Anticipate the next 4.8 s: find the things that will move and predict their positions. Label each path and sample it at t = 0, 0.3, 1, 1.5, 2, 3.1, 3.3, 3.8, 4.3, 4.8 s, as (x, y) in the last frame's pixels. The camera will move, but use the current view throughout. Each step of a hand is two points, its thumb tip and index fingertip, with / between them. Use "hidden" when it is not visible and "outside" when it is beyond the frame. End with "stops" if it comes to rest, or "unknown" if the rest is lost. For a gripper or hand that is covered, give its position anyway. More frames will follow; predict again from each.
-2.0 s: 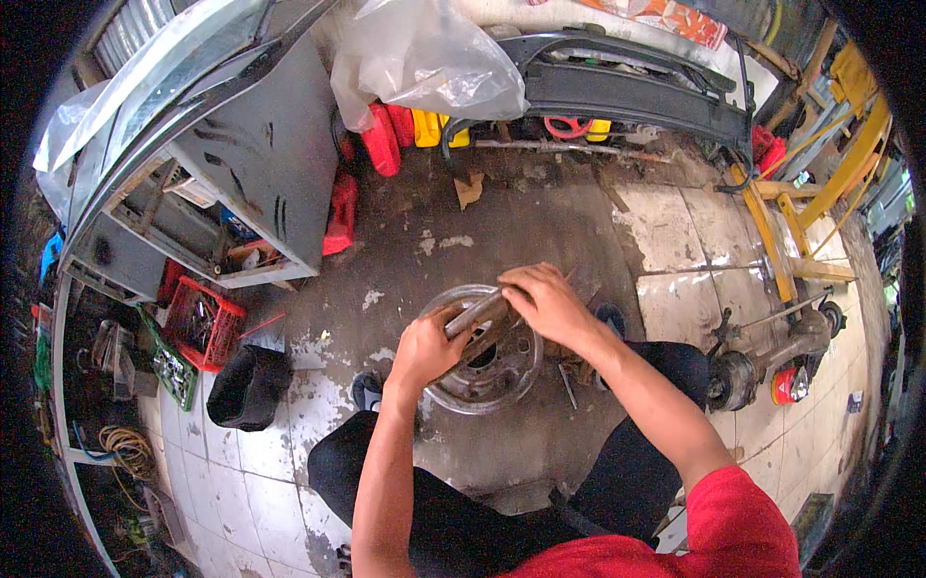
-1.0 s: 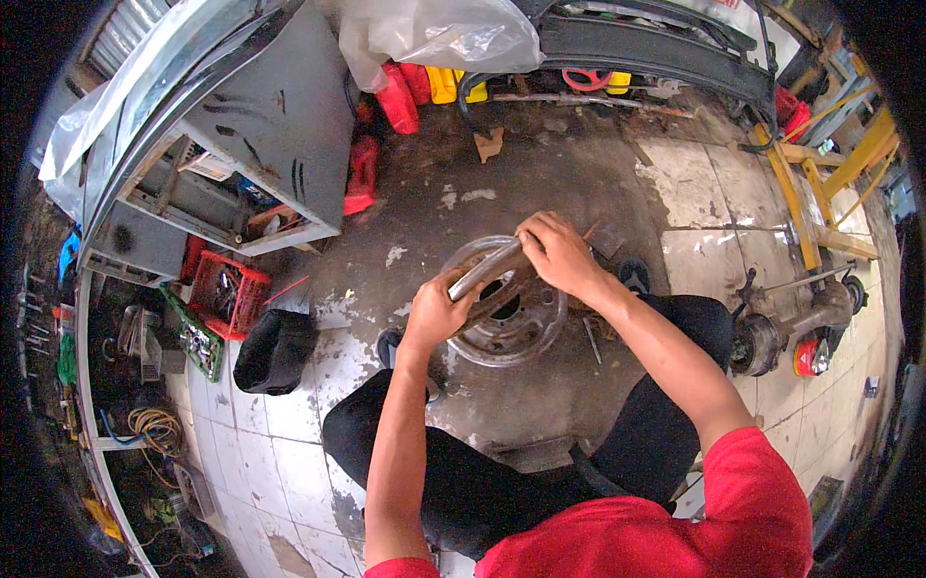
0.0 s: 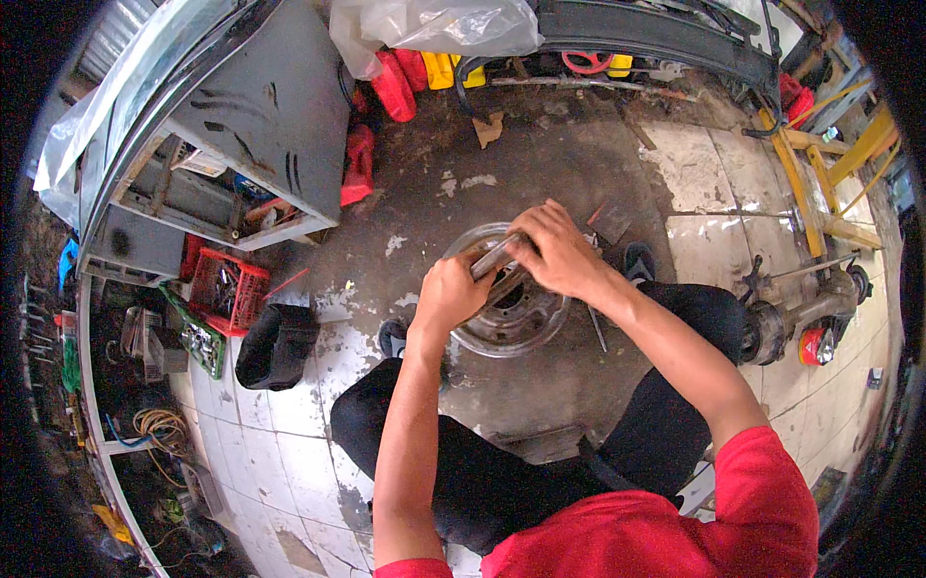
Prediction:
round metal disc with shiny edge: (495, 262) (499, 260) (502, 261) (496, 268) (493, 272) (494, 270) (499, 269) (500, 269) (472, 274) (487, 277)
left hand: (494, 269)/(484, 250) (496, 268)/(488, 250) (498, 270)/(490, 255) (499, 274)/(494, 256) (504, 277)/(495, 257) (502, 276)/(494, 257) (503, 274)/(494, 256) (502, 278)/(493, 256) (474, 285)/(471, 272) (500, 283)/(486, 264)
right hand: (505, 247)/(515, 233) (510, 241)/(521, 225) (509, 243)/(517, 219) (507, 248)/(512, 228) (500, 268)/(507, 245) (502, 256)/(514, 241) (512, 239)/(523, 230) (520, 235)/(528, 225) (493, 257)/(493, 228) (495, 256)/(495, 244)

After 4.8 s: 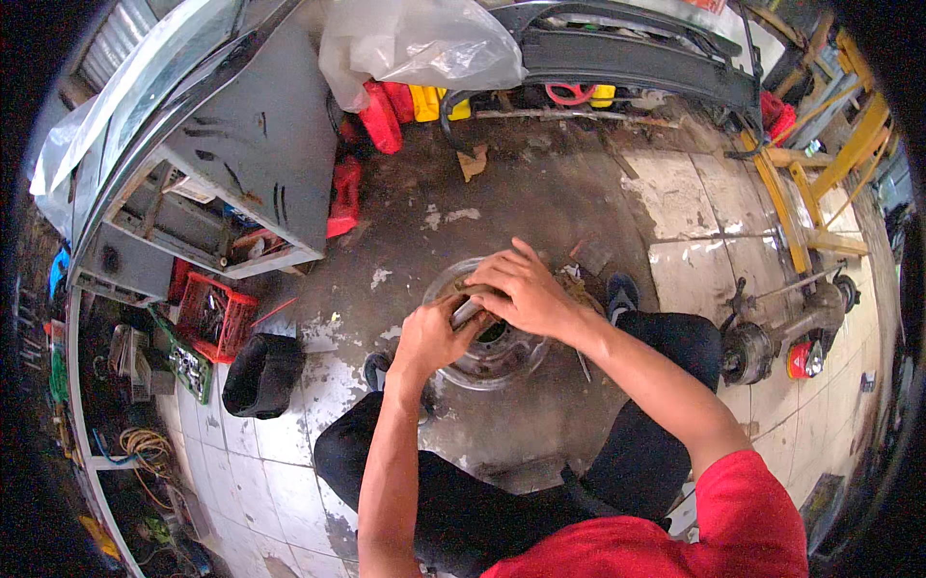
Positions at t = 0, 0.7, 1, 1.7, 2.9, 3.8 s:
round metal disc with shiny edge: (469, 312) (481, 293) (468, 301) (482, 299) (472, 299) (468, 299)
left hand: (482, 318)/(468, 300) (470, 314)/(462, 294) (460, 320)/(450, 304) (491, 304)/(474, 279) (483, 301)/(468, 284) (477, 304)/(461, 284)
right hand: (477, 293)/(476, 280) (508, 249)/(507, 248) (500, 258)/(496, 253) (487, 268)/(486, 263) (484, 288)/(495, 267) (479, 293)/(489, 250)

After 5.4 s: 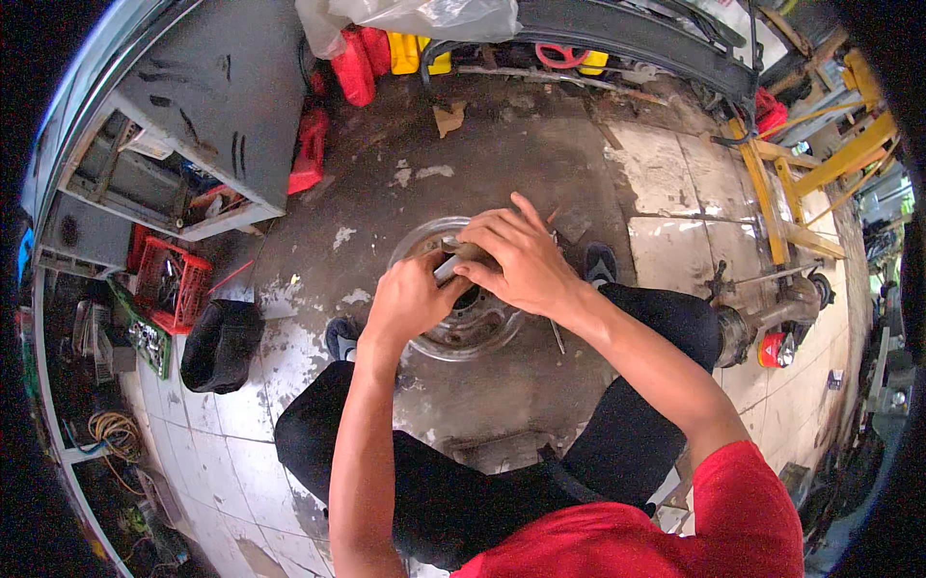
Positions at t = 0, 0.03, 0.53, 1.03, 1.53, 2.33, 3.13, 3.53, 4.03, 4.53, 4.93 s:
round metal disc with shiny edge: (451, 270) (449, 272) (440, 269) (431, 265) (442, 273) (453, 267) (443, 271) (451, 264) (458, 256) (444, 261) (466, 257)
left hand: (461, 276)/(447, 257) (461, 276)/(447, 257) (450, 276)/(439, 258) (438, 277)/(433, 260) (450, 282)/(441, 262) (461, 280)/(448, 255) (440, 285)/(428, 264) (449, 274)/(437, 246) (442, 277)/(438, 225) (431, 283)/(422, 227) (465, 274)/(453, 243)
right hand: (462, 267)/(466, 238) (459, 269)/(464, 239) (442, 274)/(438, 245) (431, 277)/(436, 248) (443, 263)/(440, 249) (473, 233)/(474, 231) (477, 231)/(477, 223) (463, 251)/(468, 228) (486, 222)/(488, 210) (468, 241)/(471, 211) (494, 218)/(487, 212)

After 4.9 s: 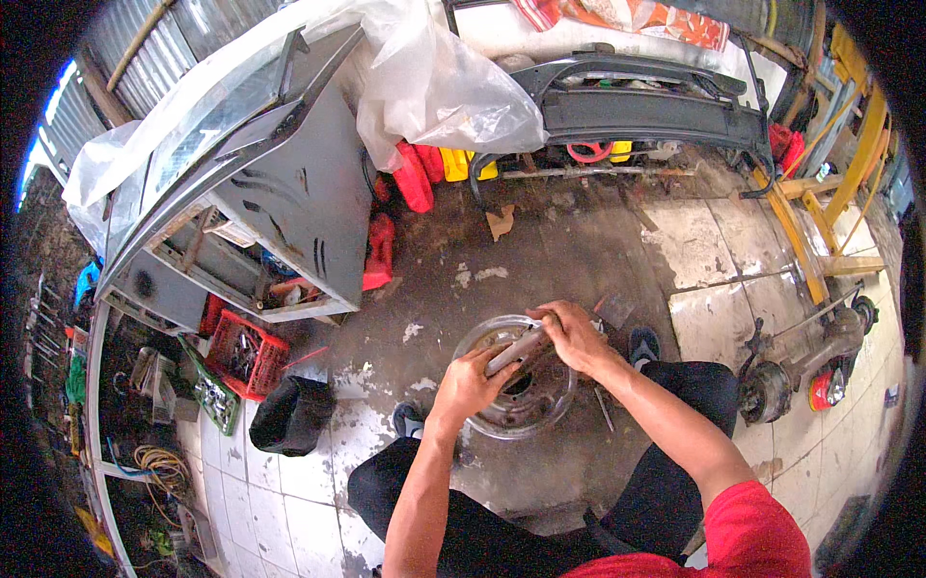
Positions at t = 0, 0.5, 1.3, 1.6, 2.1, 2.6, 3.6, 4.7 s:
round metal disc with shiny edge: (518, 354) (503, 359) (508, 367) (497, 369) (501, 364) (510, 358) (520, 351) (514, 355)
left hand: (516, 368)/(507, 343) (502, 373)/(490, 354) (506, 381)/(494, 360) (496, 384)/(485, 366) (498, 382)/(484, 366) (522, 362)/(497, 339) (523, 358)/(507, 337) (522, 360)/(504, 339)
right hand: (540, 321)/(536, 315) (522, 337)/(527, 321) (530, 340)/(528, 325) (520, 352)/(520, 329) (517, 346)/(523, 326) (517, 344)/(520, 324) (525, 332)/(534, 319) (520, 343)/(529, 320)

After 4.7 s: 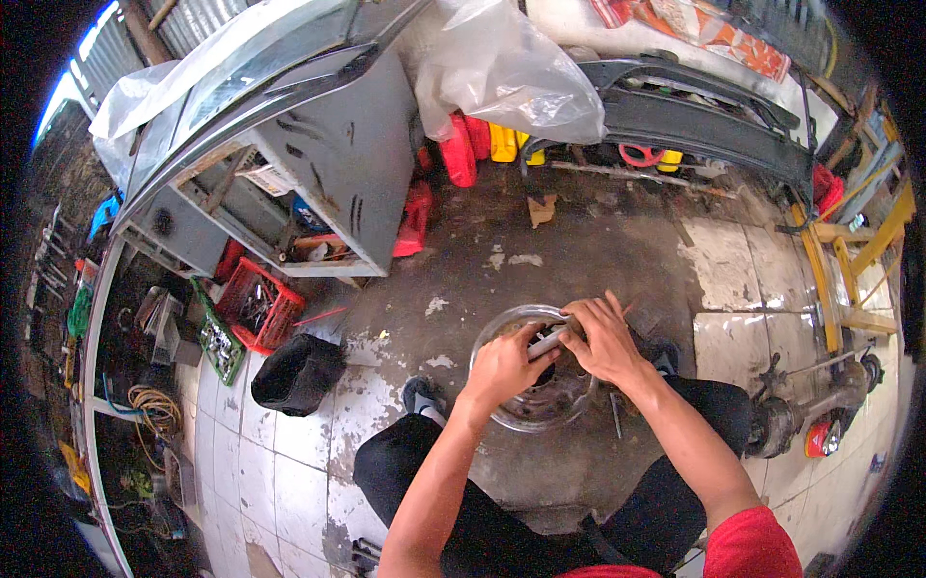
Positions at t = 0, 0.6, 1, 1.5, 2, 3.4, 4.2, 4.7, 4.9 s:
round metal disc with shiny edge: (547, 345) (557, 341) (554, 340) (547, 342) (551, 345) (541, 351) (532, 350) (540, 343) (519, 354)
left hand: (555, 351)/(539, 327) (557, 352)/(546, 320) (556, 352)/(547, 318) (553, 353)/(548, 317) (557, 355)/(552, 320) (547, 358)/(539, 333) (529, 365)/(522, 343) (528, 363)/(522, 346) (512, 372)/(503, 354)
right hand: (556, 334)/(566, 312) (568, 319)/(573, 302) (569, 321)/(576, 304) (563, 325)/(570, 314) (564, 327)/(568, 317) (552, 336)/(563, 313) (550, 331)/(561, 309) (563, 316)/(572, 308) (547, 334)/(557, 313)

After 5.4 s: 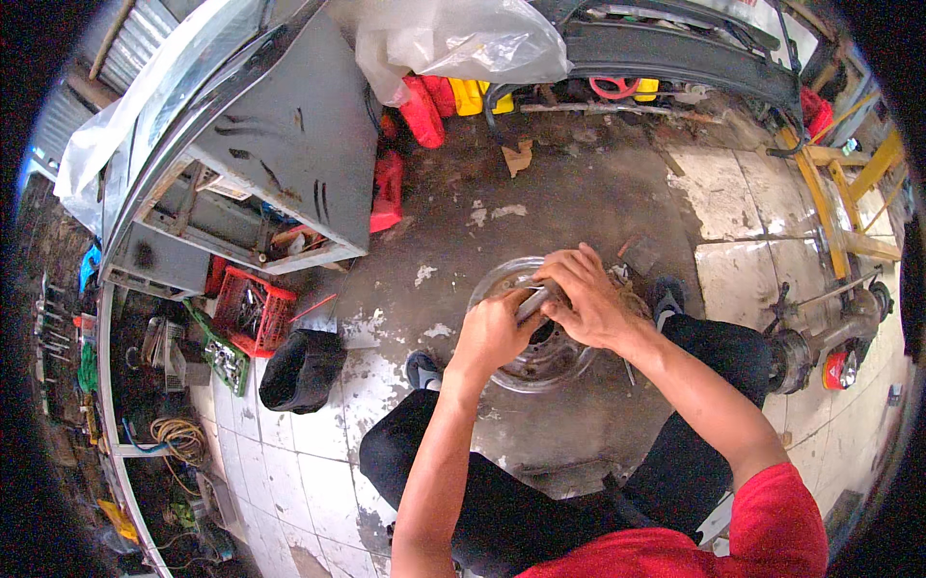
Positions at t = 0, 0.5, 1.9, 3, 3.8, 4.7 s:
left hand: (542, 310)/(529, 293) (526, 319)/(521, 298) (526, 312)/(515, 297) (531, 315)/(522, 274) (537, 312)/(521, 293) (532, 310)/(515, 284)
right hand: (536, 303)/(543, 275) (525, 312)/(539, 280) (537, 291)/(545, 267) (551, 277)/(557, 262) (558, 278)/(562, 259) (550, 277)/(556, 253)

